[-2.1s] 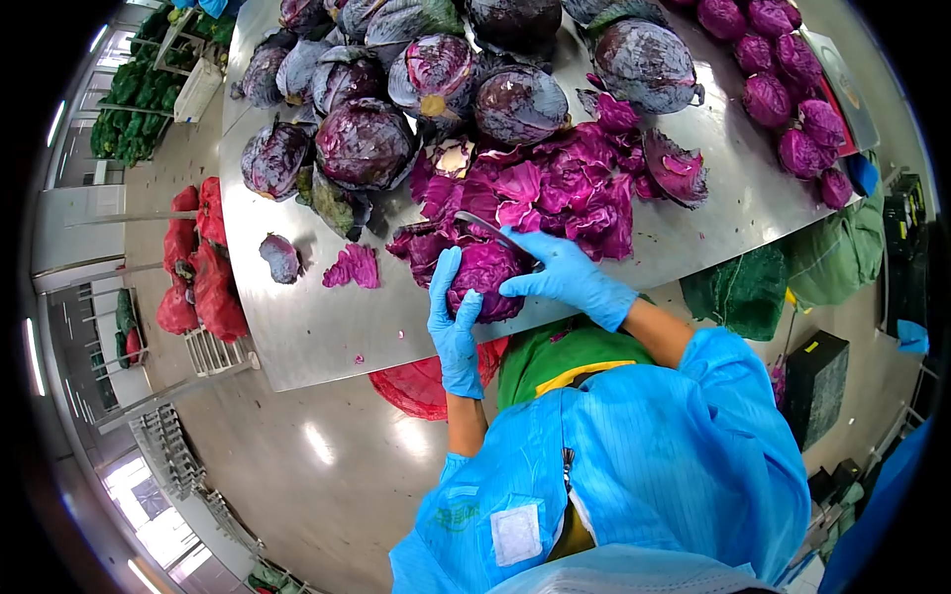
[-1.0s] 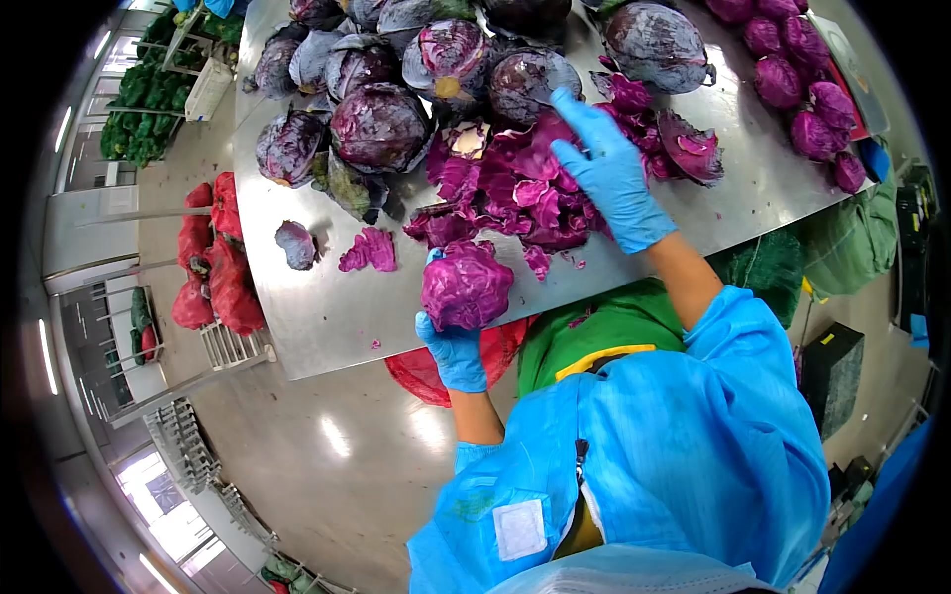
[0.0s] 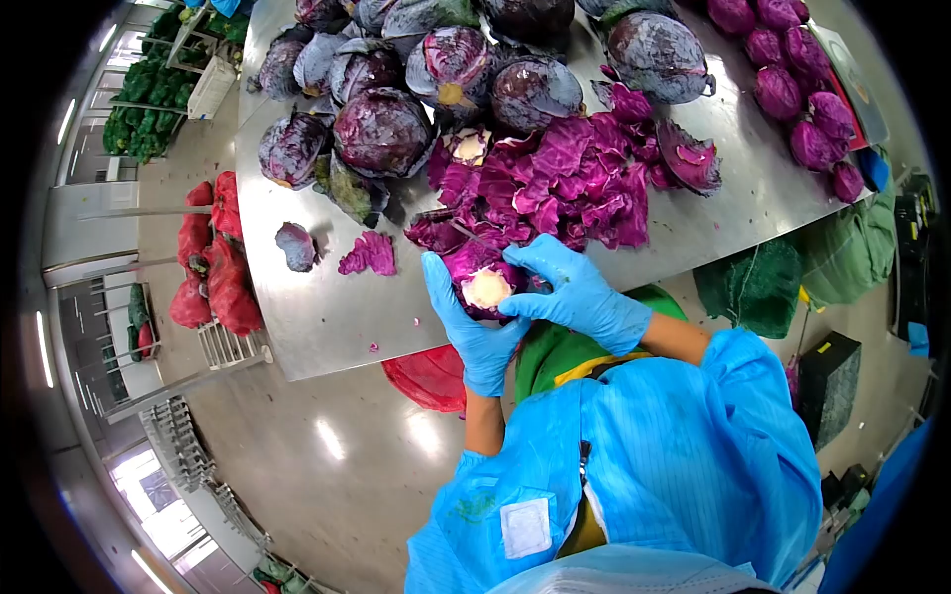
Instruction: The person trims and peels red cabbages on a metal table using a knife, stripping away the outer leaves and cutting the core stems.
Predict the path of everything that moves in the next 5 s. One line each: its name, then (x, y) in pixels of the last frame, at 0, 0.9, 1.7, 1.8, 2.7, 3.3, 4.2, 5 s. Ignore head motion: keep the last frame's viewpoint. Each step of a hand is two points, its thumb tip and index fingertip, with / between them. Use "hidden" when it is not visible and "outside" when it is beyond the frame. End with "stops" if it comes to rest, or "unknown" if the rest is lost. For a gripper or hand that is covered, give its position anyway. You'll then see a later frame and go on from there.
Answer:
peeled red cabbage: (484, 282) (510, 273) (509, 266) (508, 266) (512, 273) (526, 272) (514, 305) (532, 326)
curved knife: (483, 242) (508, 229) (516, 248) (514, 247) (558, 226) (527, 226) (538, 219) (513, 253)
left hand: (529, 297)/(434, 262) (542, 304)/(476, 234) (545, 292)/(475, 226) (545, 291)/(475, 225) (546, 290)/(475, 257) (554, 290)/(505, 256) (539, 309)/(474, 296) (483, 305)/(515, 289)
right hand: (508, 307)/(510, 255) (531, 290)/(506, 239) (537, 278)/(498, 235) (536, 278)/(498, 233) (544, 270)/(555, 252) (539, 263)/(548, 246) (537, 246)/(532, 253) (528, 286)/(536, 288)

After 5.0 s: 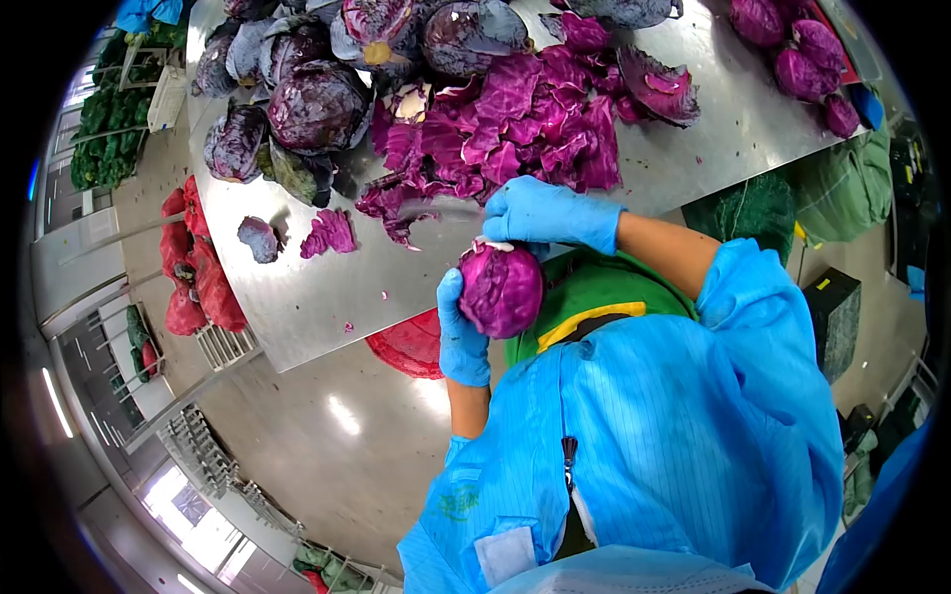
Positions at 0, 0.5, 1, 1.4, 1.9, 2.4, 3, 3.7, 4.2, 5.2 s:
peeled red cabbage: (499, 288) (473, 279) (485, 271) (471, 257) (469, 238) (465, 240) (463, 245) (461, 259) (464, 262) (457, 258)
curved knife: (464, 212) (463, 205) (490, 179) (475, 196) (504, 172) (505, 183) (471, 211) (524, 209) (523, 233) (499, 262)
left hand: (441, 273)/(478, 249) (459, 264)/(511, 240) (398, 283)/(466, 239) (477, 286)/(434, 217) (497, 262)/(428, 206) (495, 260)/(412, 229) (509, 261)/(414, 232) (502, 282)/(408, 251) (507, 288)/(416, 257) (495, 289)/(407, 243)
right hand: (484, 247)/(496, 247) (471, 237)/(488, 245) (511, 240)/(468, 219) (507, 278)/(480, 212) (503, 236)/(498, 209) (492, 238)/(485, 195) (489, 248)/(467, 207) (543, 225)/(526, 218) (530, 240)/(561, 232) (508, 257)/(529, 273)

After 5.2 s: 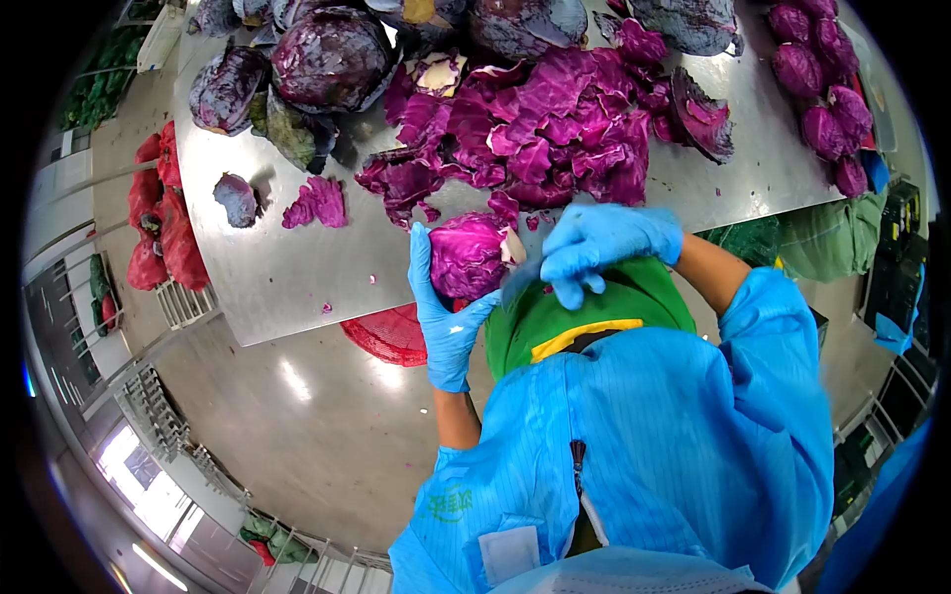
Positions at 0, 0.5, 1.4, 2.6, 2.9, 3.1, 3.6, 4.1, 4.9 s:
peeled red cabbage: (473, 255) (469, 259) (472, 257) (454, 247) (461, 243) (468, 240) stops
curved knife: (528, 272) (506, 232) (519, 214) (504, 221) (510, 223) (518, 222) (519, 213) (517, 209) (497, 255)
left hand: (510, 294)/(418, 231) (511, 295)/(423, 219) (514, 287)/(417, 227) (482, 265)/(407, 216) (496, 258)/(405, 218) (507, 253)/(411, 219) (516, 255)/(416, 218) (515, 258)/(421, 210) (510, 264)/(432, 201)
right hand: (541, 269)/(556, 286) (498, 267)/(482, 236) (512, 269)/(489, 214) (517, 238)/(522, 226) (514, 240)/(534, 235) (518, 238)/(542, 237) (527, 233)/(544, 264) (507, 256)/(492, 230) (495, 236)/(468, 216)

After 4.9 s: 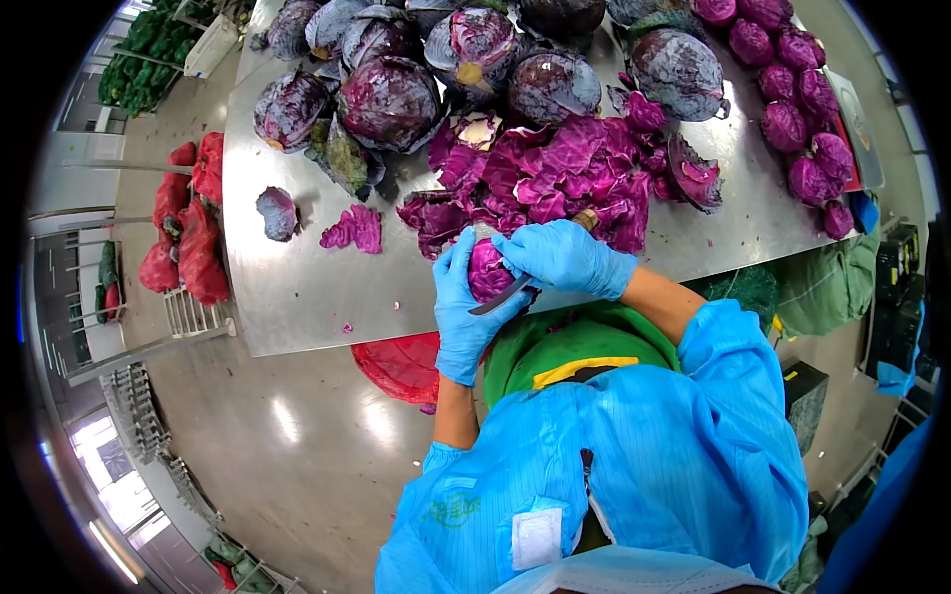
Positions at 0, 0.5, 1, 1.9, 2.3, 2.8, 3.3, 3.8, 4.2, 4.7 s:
peeled red cabbage: (495, 270) (477, 299) (491, 279) (483, 290) (527, 259) (496, 262) (461, 251) (631, 219) (765, 153) (731, 129)
curved knife: (516, 287) (557, 228) (507, 273) (573, 170) (600, 128) stops
left hand: (526, 293)/(466, 231) (511, 323)/(435, 272) (523, 297)/(445, 252) (492, 346)/(421, 249) (496, 285)/(469, 235) (442, 253)/(472, 217) (460, 245)/(489, 213) (531, 180)/(599, 167) (761, 123)/(739, 119) (743, 112)/(767, 126)
right hand: (516, 266)/(496, 244) (545, 248)/(539, 235) (553, 281)/(529, 242) (562, 237)/(523, 192) (538, 298)/(540, 194) (536, 290)/(553, 171) (622, 241)/(616, 200) (693, 270)/(673, 169) (793, 181)/(802, 131) (838, 156)/(838, 125)

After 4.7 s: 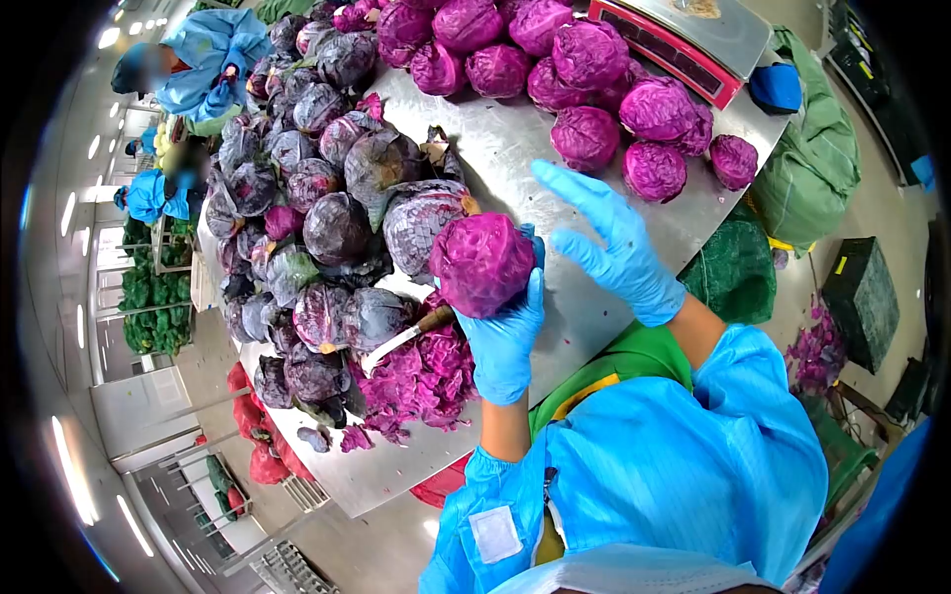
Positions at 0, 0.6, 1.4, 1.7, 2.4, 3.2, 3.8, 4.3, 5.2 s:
peeled red cabbage: (481, 264) (523, 246) (458, 121) (447, 119) (433, 133) stops
curved knife: (409, 334) (409, 334) (409, 334) (409, 334) hidden hidden hidden (478, 422) (416, 352)
large dark unpeeled red cabbage: (425, 227) (425, 227) (425, 227) (425, 227) (425, 227) (425, 227) (425, 227) (425, 227) (410, 389)
pile of purple cabbage leaves: (419, 379) (419, 379) (419, 379) (419, 379) (419, 379) (383, 437) (439, 501) hidden hidden
cupped purple cabbage leaf: (506, 305) (506, 305) (506, 305) (506, 305) (538, 328) hidden hidden hidden hidden
left hand: (453, 271)/(502, 233) (495, 274)/(438, 238) (502, 283)/(480, 261) (489, 348)/(469, 328) (359, 439)/(347, 441) (399, 461)/(377, 459) (451, 499)/(447, 498) (360, 367)/(338, 347) (427, 407)/(378, 387)
right hand: (551, 238)/(547, 166) (551, 254)/(526, 213) (449, 114)/(480, 124) (449, 133)/(467, 115) (486, 301)/(475, 288) (403, 448)/(395, 434) (410, 508)/(398, 506) (484, 440)/(479, 429) (429, 395)/(414, 341)

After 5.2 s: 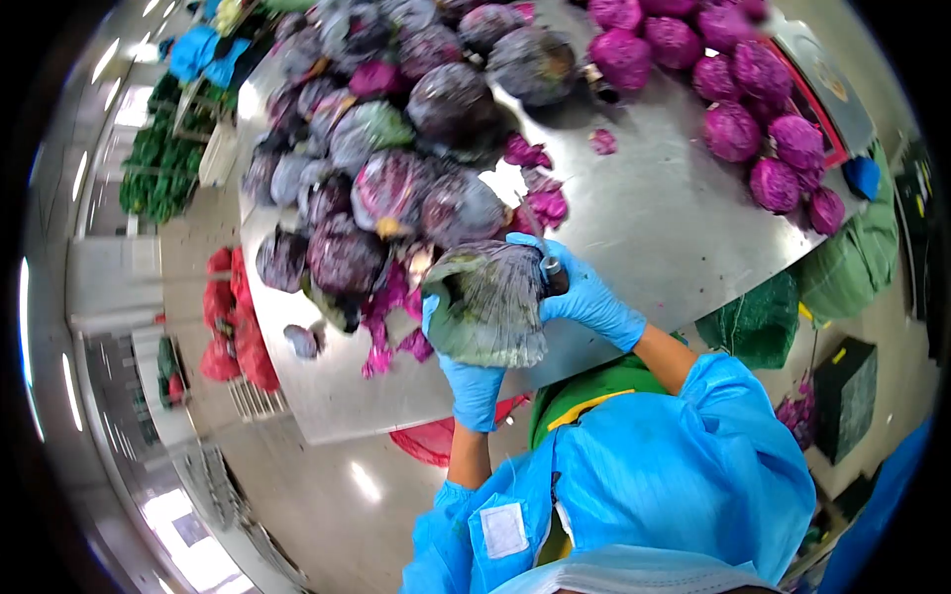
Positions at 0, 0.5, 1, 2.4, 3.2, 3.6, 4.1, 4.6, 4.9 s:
curved knife: (544, 252) (511, 240) (522, 303) (455, 295) (501, 309) (473, 320) (434, 336) (395, 351) (400, 350)
large dark unpeeled red cabbage: (490, 301) (477, 319) (454, 332) (438, 324) (425, 342) (430, 389) (433, 382) (438, 370) (446, 367)
large green-purple outer leaf: (484, 304) (453, 267) (558, 212) stops
cabbage stem end: hidden hidden hidden (445, 296) (468, 275) stops
left hand: (518, 326)/(460, 285) (510, 339)/(450, 306) (473, 355)/(398, 334) (465, 336)/(388, 312) (426, 353)/(369, 329) (416, 402)/(382, 394) (432, 395)/(384, 392) (439, 385)/(384, 371) (447, 383)/(388, 363)
right hand: (535, 310)/(530, 244) (503, 256)/(518, 248) (529, 307)/(524, 278) (483, 318)/(482, 310) (525, 321)/(523, 311) (454, 360)/(449, 341) (446, 366)/(440, 332) (421, 349)/(426, 333) (427, 343)/(421, 329)

